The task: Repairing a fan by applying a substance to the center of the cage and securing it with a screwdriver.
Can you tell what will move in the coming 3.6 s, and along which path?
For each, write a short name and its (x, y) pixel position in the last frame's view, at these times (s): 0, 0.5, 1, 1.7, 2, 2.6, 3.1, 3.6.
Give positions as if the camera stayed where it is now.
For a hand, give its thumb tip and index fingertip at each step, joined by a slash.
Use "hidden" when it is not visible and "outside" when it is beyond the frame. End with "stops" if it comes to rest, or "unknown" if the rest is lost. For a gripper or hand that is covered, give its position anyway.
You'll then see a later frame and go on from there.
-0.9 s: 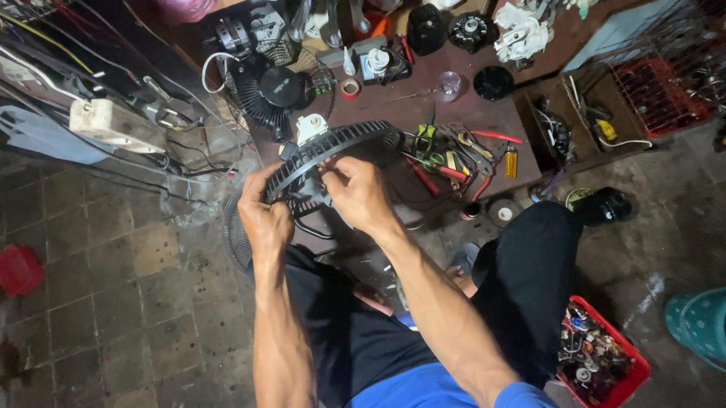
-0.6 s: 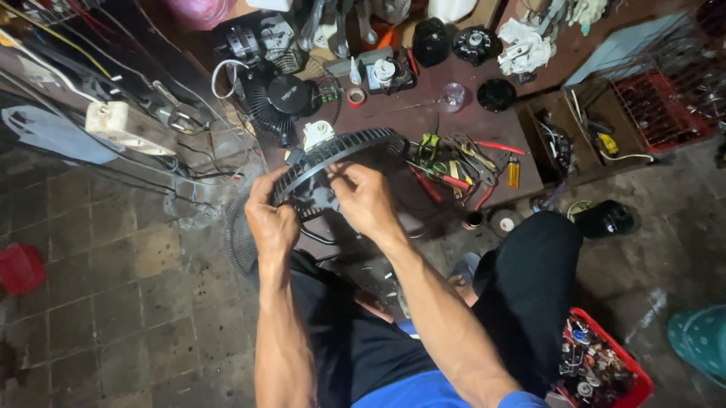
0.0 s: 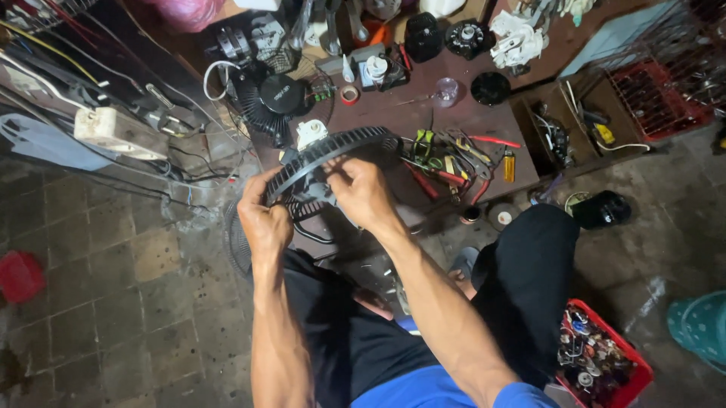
gray cloth: (319, 192) (323, 201) (300, 218) stops
left hand: (280, 198)/(284, 169) (279, 198)/(277, 168) (275, 206)/(275, 182) (270, 206)/(279, 185) stops
right hand: (328, 177)/(323, 173) (335, 190)/(329, 181) (310, 204)/(307, 200) stops

